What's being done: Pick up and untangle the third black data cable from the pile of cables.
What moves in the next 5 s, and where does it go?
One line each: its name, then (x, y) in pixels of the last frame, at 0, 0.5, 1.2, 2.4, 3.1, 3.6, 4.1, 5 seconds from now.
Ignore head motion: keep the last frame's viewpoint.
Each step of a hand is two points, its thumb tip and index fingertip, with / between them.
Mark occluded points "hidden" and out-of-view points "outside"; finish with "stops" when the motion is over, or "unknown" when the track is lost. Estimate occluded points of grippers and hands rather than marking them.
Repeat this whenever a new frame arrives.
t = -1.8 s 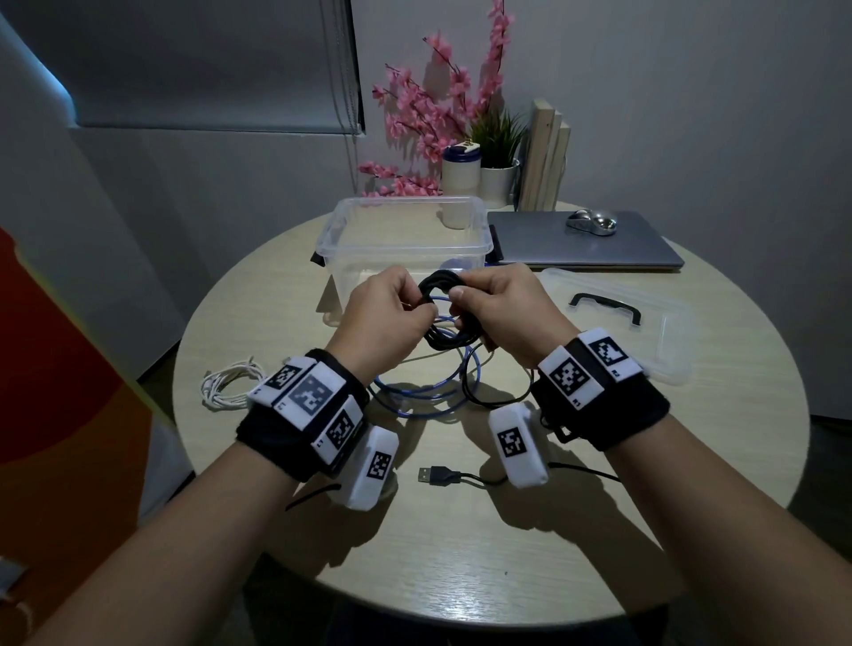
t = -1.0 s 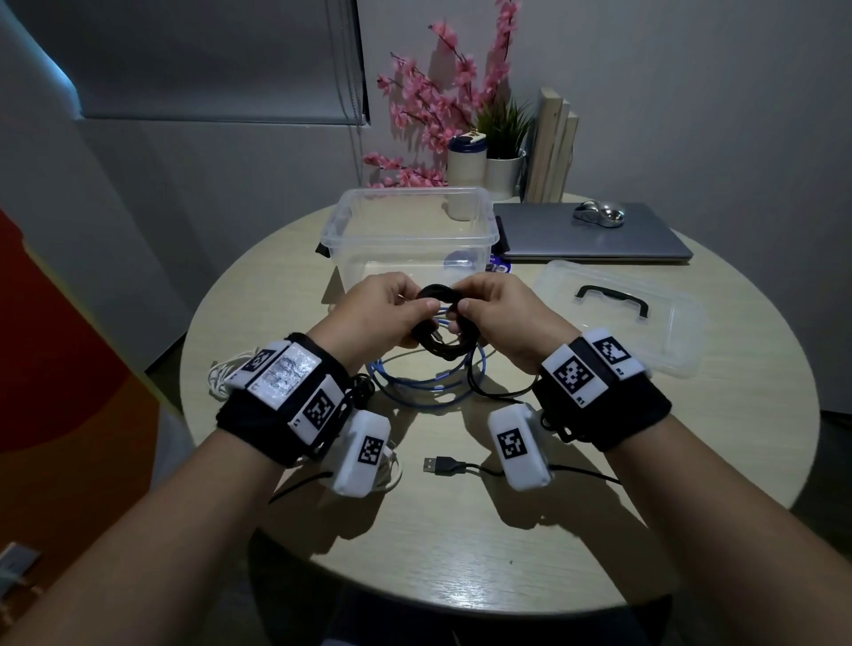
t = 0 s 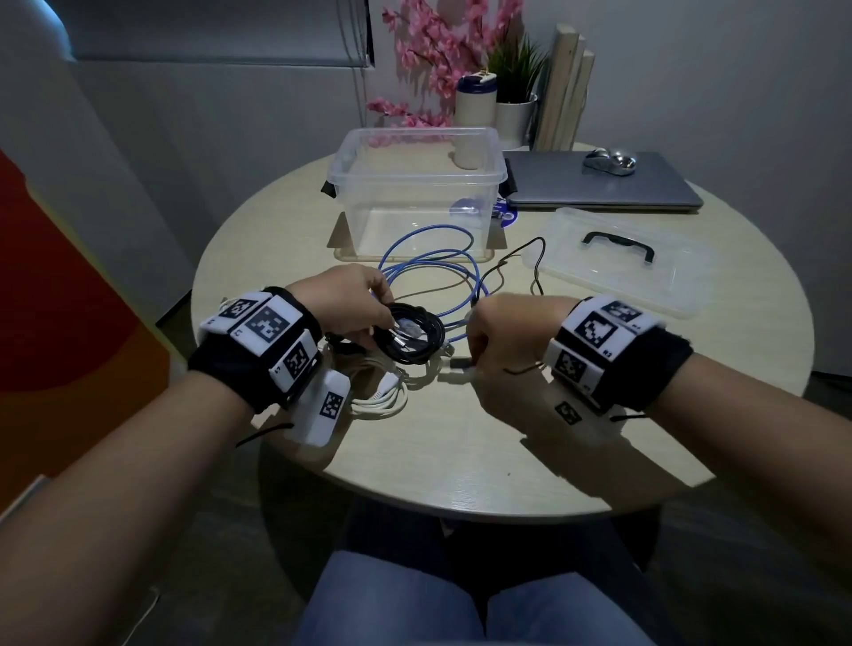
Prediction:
thick black coiled USB cable: (409, 333) (440, 357) (454, 367) stops
thin black USB cable: (513, 293) (504, 260) (501, 236) (504, 218) (491, 199) (495, 216) (474, 188) (504, 213)
left hand: (388, 322)/(390, 310) (425, 344)/(421, 337) (462, 190)/(475, 131) (488, 200)/(494, 205) (483, 227)/(491, 238) (476, 229)/(477, 245) (438, 170)/(451, 174) (466, 236)/(473, 248)
right hand: (476, 368)/(485, 365) (488, 223)/(494, 231) (500, 212)/(506, 193) (559, 176)/(524, 168) (525, 121)/(509, 144) (517, 160)/(498, 177) (497, 135)/(506, 185) (509, 156)/(497, 184)

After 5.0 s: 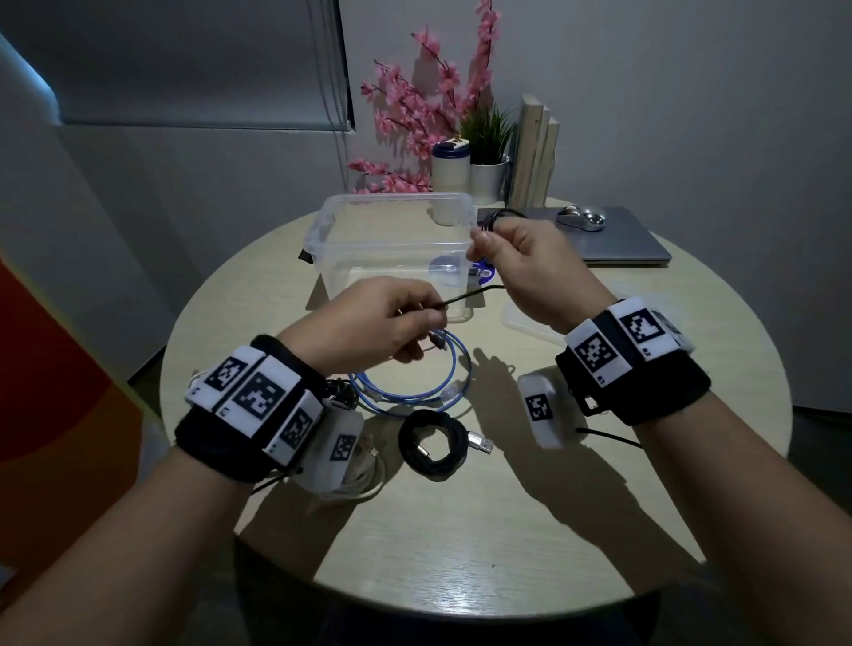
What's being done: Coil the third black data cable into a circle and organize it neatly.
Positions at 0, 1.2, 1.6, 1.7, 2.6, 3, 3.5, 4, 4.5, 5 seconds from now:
thin black USB cable: (477, 286) (437, 295) (437, 283) (431, 284) (424, 276) (423, 275) (418, 277) (399, 281) (412, 286) (401, 290)
left hand: (439, 313)/(446, 326) (427, 248)/(425, 283) (392, 277)/(405, 280) (387, 267)/(396, 272) (427, 306)/(415, 288) (429, 297)/(435, 305) (398, 314)/(388, 304) (390, 287)/(394, 281) (396, 298)/(395, 309) (359, 270)/(361, 286)
right hand: (478, 235)/(468, 261) (444, 269)/(438, 287) (455, 259)/(447, 269) (445, 262)/(435, 267) (438, 246)/(430, 250) (436, 251)/(429, 257) (434, 252)/(427, 262) (411, 271)/(400, 275) (426, 256)/(424, 280) (428, 276)/(406, 276)

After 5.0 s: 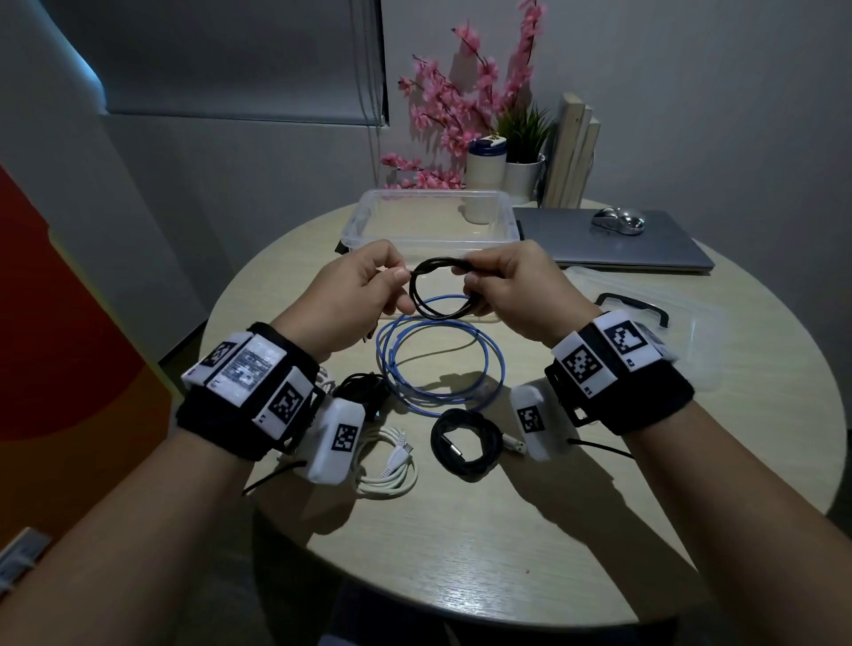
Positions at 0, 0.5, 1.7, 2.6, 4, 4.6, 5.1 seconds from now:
thin black USB cable: (443, 288) (433, 292) (421, 273) (426, 280) (396, 275) (346, 277) (335, 276)
left hand: (403, 266)/(405, 282) (386, 303)/(380, 304) (392, 268)/(405, 261) (393, 314)/(397, 296) (378, 293)/(369, 284) (327, 295)/(317, 289) (315, 306)/(302, 293)
right hand: (471, 274)/(449, 273) (455, 270)/(435, 274) (448, 261)/(434, 257) (450, 261)/(433, 250) (409, 284)/(401, 287) (334, 299)/(340, 314) (331, 294)/(338, 305)

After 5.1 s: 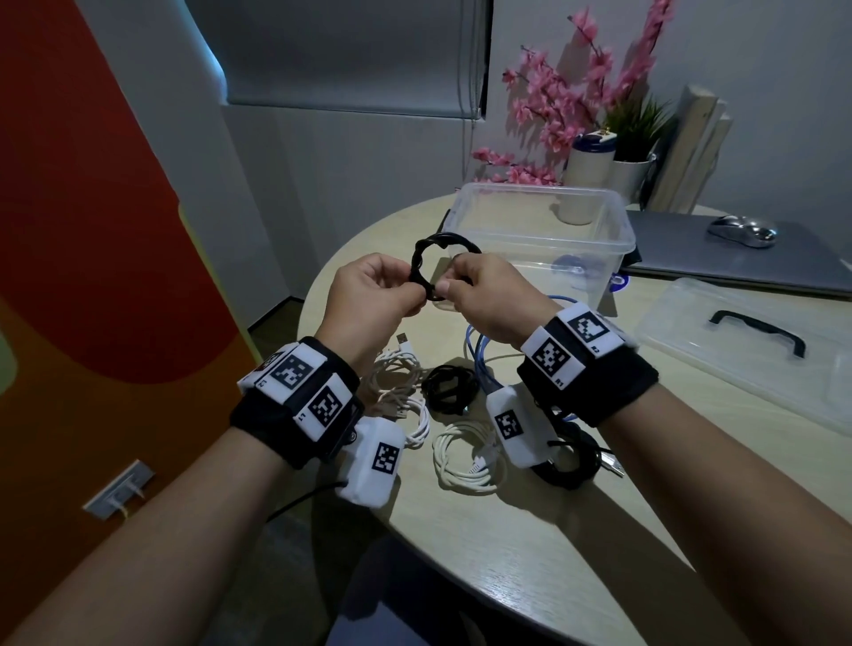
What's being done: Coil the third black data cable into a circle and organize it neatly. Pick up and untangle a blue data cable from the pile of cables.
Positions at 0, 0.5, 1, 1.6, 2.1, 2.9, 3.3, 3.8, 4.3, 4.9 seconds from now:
thin black USB cable: (445, 265) (434, 259) (456, 259) (454, 264) (446, 267) (448, 302) (427, 307) (439, 328) stops
blue network cable: (490, 357) (490, 357) (490, 357) (490, 357) (490, 357) (490, 357) (490, 357) (528, 311) (531, 242) (499, 238)
left hand: (421, 293)/(413, 279) (411, 283)/(378, 268) (430, 288)/(412, 268) (434, 278)/(435, 272) (430, 272)/(432, 280) (435, 280)/(437, 271) (417, 299)/(416, 291) (419, 316)/(417, 316) (465, 286)/(446, 278) (407, 178)/(432, 193)
right hand: (438, 282)/(445, 294) (433, 276)/(423, 277) (455, 273)/(442, 276) (457, 281)/(446, 293) (458, 279)/(449, 286) (469, 302)/(467, 295) (507, 307)/(480, 292) (532, 233)/(528, 239) (571, 135)/(561, 144) (544, 205)/(537, 186)

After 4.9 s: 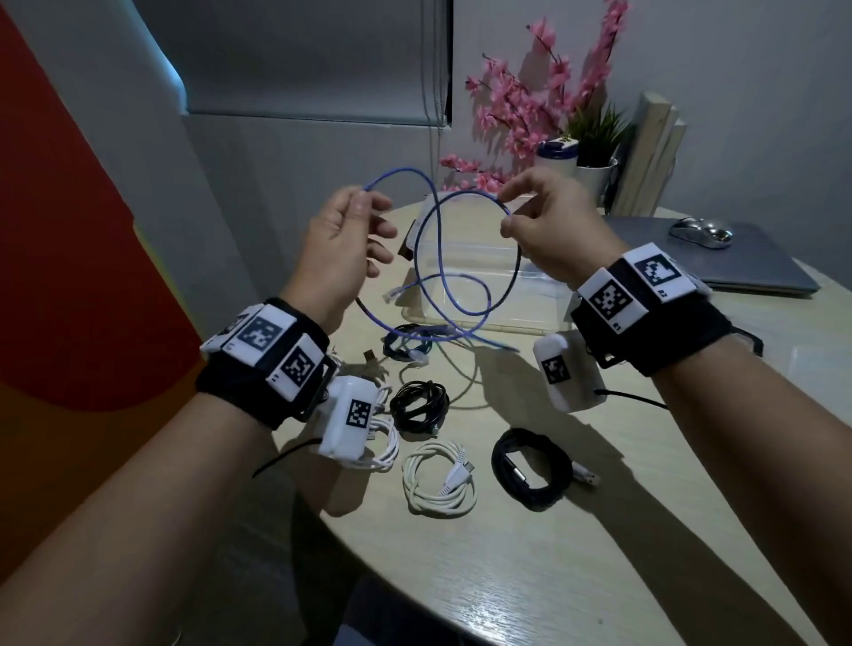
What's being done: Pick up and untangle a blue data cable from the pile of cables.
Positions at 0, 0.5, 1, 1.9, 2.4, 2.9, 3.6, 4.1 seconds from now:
blue network cable: (439, 266) (425, 268) (401, 319) (387, 312) (367, 285) (349, 297) (347, 290) (341, 324)
left hand: (361, 194)/(388, 208) (328, 174)/(363, 186) (311, 154)/(350, 159) (312, 250)/(312, 239) (386, 314)/(385, 324) (355, 219)/(364, 208) (321, 180)/(353, 197) (316, 242)/(324, 224)
right hand: (504, 217)/(496, 198) (522, 265)/(513, 227) (450, 248)/(467, 224) (489, 208)/(486, 213) (525, 152)/(524, 148) (448, 224)/(444, 207) (462, 241)/(421, 214) (416, 251)/(419, 253)

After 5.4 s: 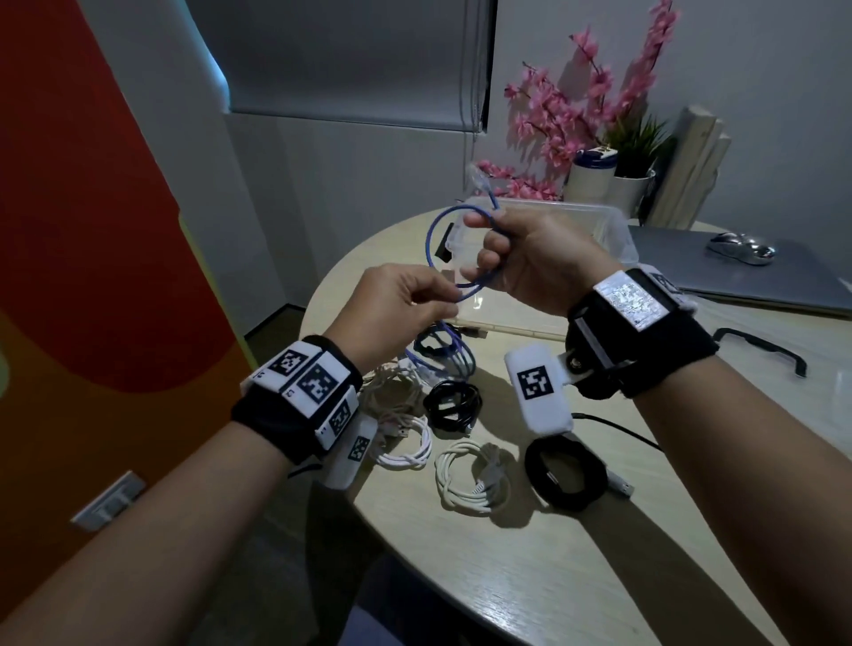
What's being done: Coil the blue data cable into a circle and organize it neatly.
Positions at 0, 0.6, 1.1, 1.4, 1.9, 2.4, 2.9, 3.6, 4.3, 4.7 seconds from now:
blue network cable: (453, 286) (446, 312) (441, 299) (448, 271) (438, 303) (440, 291) (444, 279) (453, 270) stops
left hand: (454, 309)/(463, 296) (376, 246)/(396, 239) (391, 252)/(414, 240) (401, 260)/(408, 254) (381, 241)/(420, 212) (399, 230)/(428, 221) (445, 244)/(437, 241) (431, 345)/(433, 365) (391, 250)/(403, 230) (406, 252)/(426, 227)
right hand: (489, 214)/(467, 220) (499, 214)/(492, 227) (459, 208)/(443, 217) (490, 188)/(470, 205) (459, 219)/(438, 225) (465, 226)/(439, 214) (470, 211)/(445, 210) (499, 200)/(478, 200) (468, 229)/(463, 245) (460, 205)/(459, 227)

